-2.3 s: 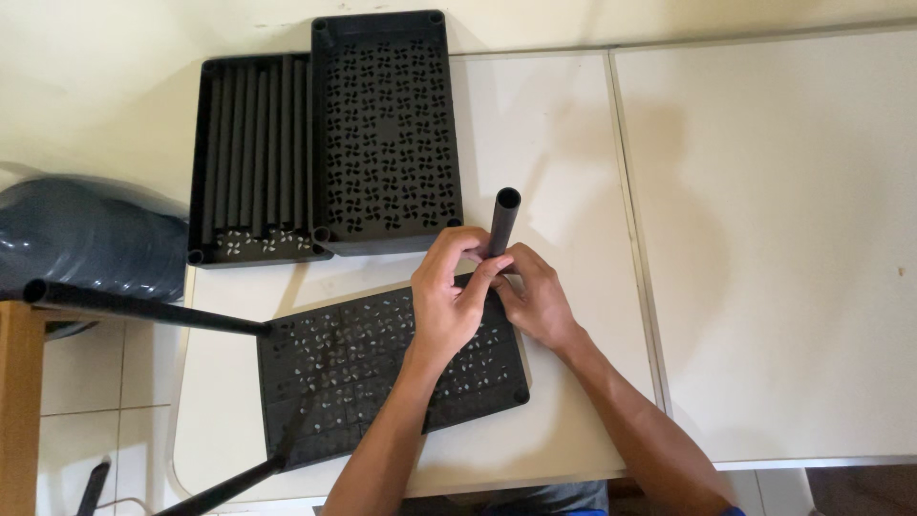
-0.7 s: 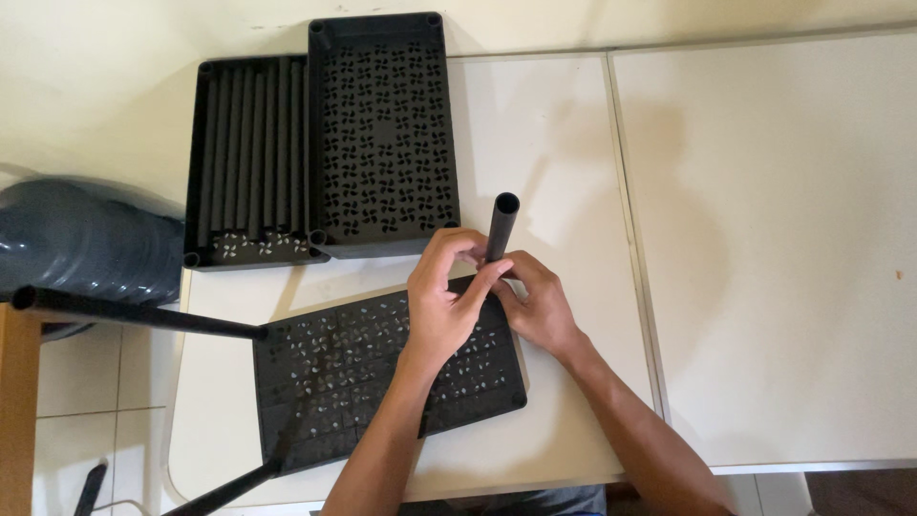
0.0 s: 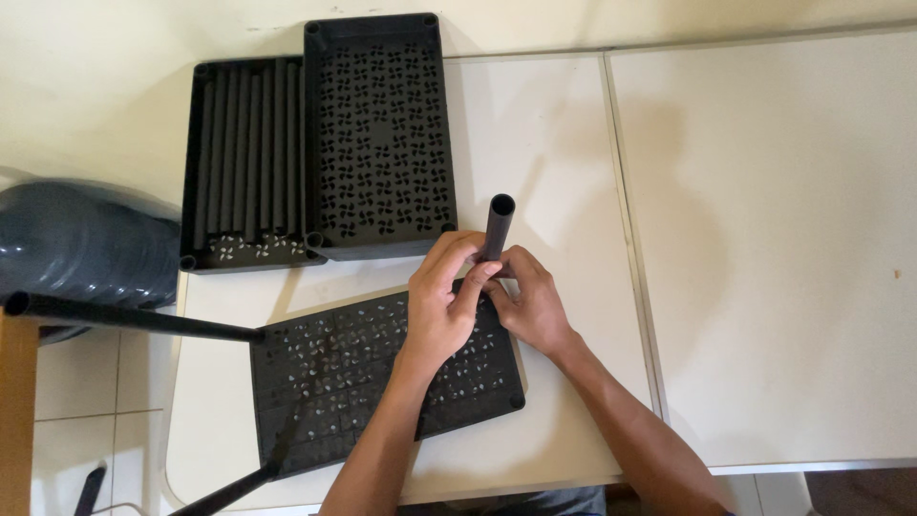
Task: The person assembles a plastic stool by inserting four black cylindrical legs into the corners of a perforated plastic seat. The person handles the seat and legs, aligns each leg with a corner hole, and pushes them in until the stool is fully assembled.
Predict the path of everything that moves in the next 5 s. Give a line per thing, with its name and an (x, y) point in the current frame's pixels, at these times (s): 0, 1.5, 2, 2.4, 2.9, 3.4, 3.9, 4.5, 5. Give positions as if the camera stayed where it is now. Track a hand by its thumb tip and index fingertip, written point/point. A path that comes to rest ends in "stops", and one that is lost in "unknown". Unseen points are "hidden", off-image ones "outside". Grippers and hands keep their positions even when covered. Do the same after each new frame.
black cylindrical leg: (496, 238) (476, 252) stops
left hand: (497, 263)/(492, 244) (496, 265)/(475, 223) (390, 394)/(366, 352) outside/(253, 505) outside outside (129, 262)/(114, 237) (284, 237)/(262, 205) (278, 242)/(270, 206)
right hand: (487, 281)/(491, 265) (485, 276)/(495, 247) (438, 369)/(448, 331) (342, 465)/(335, 421) (255, 507)/(232, 467) (199, 355)/(179, 307) (248, 232)/(243, 200) (291, 219)/(296, 194) (290, 230)/(304, 207)

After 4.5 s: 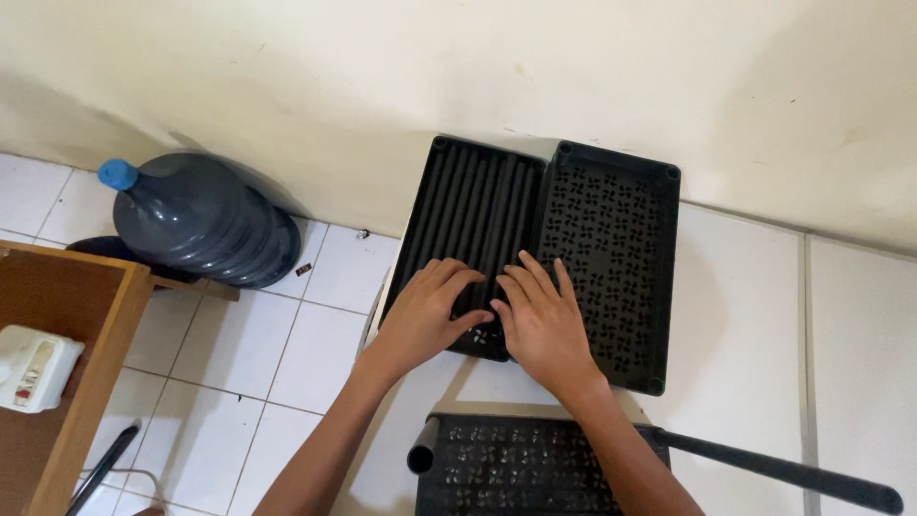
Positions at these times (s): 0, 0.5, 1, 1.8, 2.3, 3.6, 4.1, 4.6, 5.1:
black cylindrical leg: (499, 226) (492, 226) (498, 226) (507, 231) (546, 372) (581, 476) (567, 487) (592, 492) outside
left hand: (487, 319)/(477, 281) (472, 316)/(475, 279) (467, 312)/(475, 284) (386, 422)/(393, 376) outside outside outside outside outside
right hand: (497, 303)/(504, 277) (489, 310)/(501, 288) (488, 312)/(490, 291) (477, 454)/(464, 360) outside outside/(595, 485) outside/(580, 482) outside/(634, 504) outside

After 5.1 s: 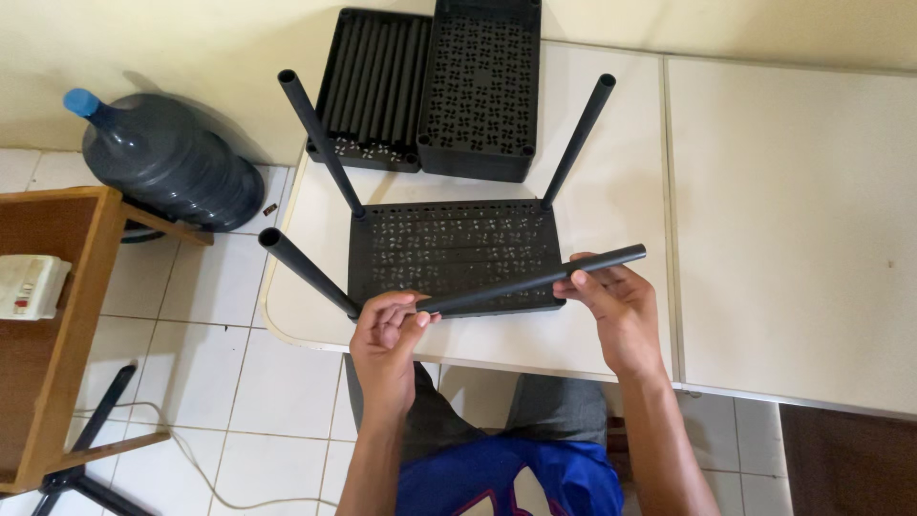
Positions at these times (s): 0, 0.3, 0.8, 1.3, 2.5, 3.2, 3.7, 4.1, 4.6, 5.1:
black perforated plastic seat: (454, 257) (454, 257) (454, 257) (454, 257) (451, 259) (450, 258) (446, 258) (446, 259) (465, 242) (454, 245)
black cylindrical leg: (530, 281) (534, 286) (528, 281) (582, 241) (575, 260) (574, 265) (577, 269) (576, 273) (572, 275) (567, 277)
left hand: (426, 318)/(412, 299) (428, 312)/(414, 293) (447, 254)/(436, 233) (601, 244)/(591, 214) (586, 260)/(590, 238) (582, 263)/(592, 246) (594, 276)/(587, 252) (590, 275)/(585, 256) (586, 279)/(584, 259) (582, 300)/(572, 271)
right hand: (578, 275)/(572, 262) (592, 285)/(587, 273) (587, 322)/(592, 306) (561, 302)/(564, 278) (551, 307)/(557, 289) stops

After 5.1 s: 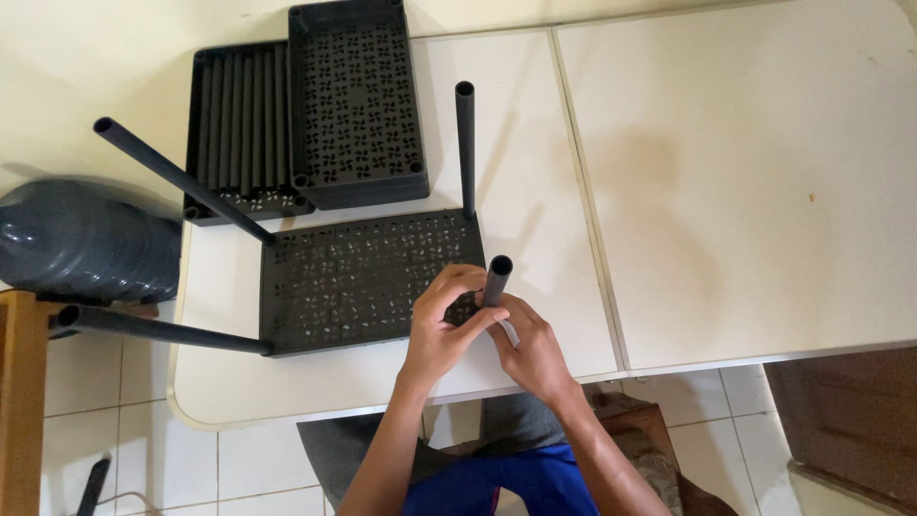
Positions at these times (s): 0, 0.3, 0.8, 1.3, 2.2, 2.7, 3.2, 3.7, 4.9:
left hand: (507, 314)/(490, 285) (501, 309)/(488, 294) (497, 312)/(490, 299) (507, 310)/(490, 294) (499, 310)/(488, 290) (502, 294)/(487, 281) (499, 298)/(488, 287) (504, 305)/(488, 283) (474, 314)/(462, 272)
right hand: (491, 325)/(488, 299) (491, 318)/(489, 295) (487, 318)/(487, 292) (493, 323)/(488, 306) (492, 321)/(488, 299) (492, 311)/(491, 281) (490, 311)/(490, 287) (488, 316)/(483, 295) (494, 302)/(491, 270)

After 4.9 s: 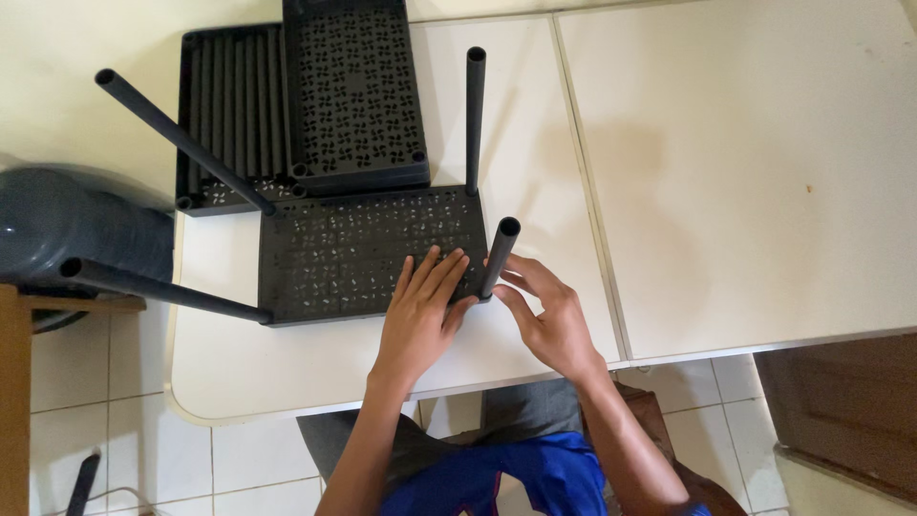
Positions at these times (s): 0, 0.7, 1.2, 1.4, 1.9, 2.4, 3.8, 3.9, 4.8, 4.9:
right hand: (496, 288)/(493, 256) (490, 275)/(489, 256) (484, 275)/(492, 261) stops

